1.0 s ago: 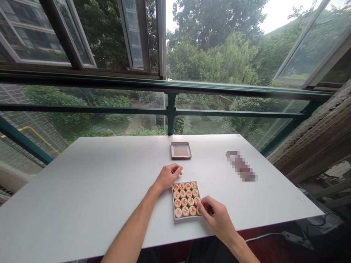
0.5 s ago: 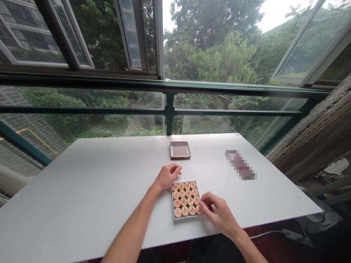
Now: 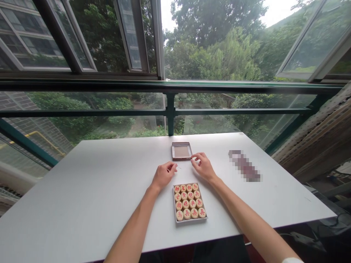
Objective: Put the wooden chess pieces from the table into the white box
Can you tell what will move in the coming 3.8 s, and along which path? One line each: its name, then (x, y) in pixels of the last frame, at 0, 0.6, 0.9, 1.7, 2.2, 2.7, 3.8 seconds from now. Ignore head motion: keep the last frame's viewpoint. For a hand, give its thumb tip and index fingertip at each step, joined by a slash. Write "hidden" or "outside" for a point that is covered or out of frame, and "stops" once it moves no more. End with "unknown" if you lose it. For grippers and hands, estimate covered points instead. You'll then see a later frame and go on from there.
square cardboard box lid: (182, 151) (183, 154) (183, 155) (185, 155) (193, 156) (189, 160) (186, 166)
left hand: (177, 165)/(178, 168) (175, 163)/(175, 164) (174, 161)/(167, 153) (176, 161)/(176, 155) (180, 167)/(172, 149) (181, 165)/(180, 160) (168, 155)/(172, 155)
right hand: (192, 160)/(191, 158) (193, 163)/(191, 162) (194, 164)/(193, 164) (197, 159)/(197, 152) (192, 164)/(189, 160) (193, 164)/(188, 165) (196, 160)/(193, 157)

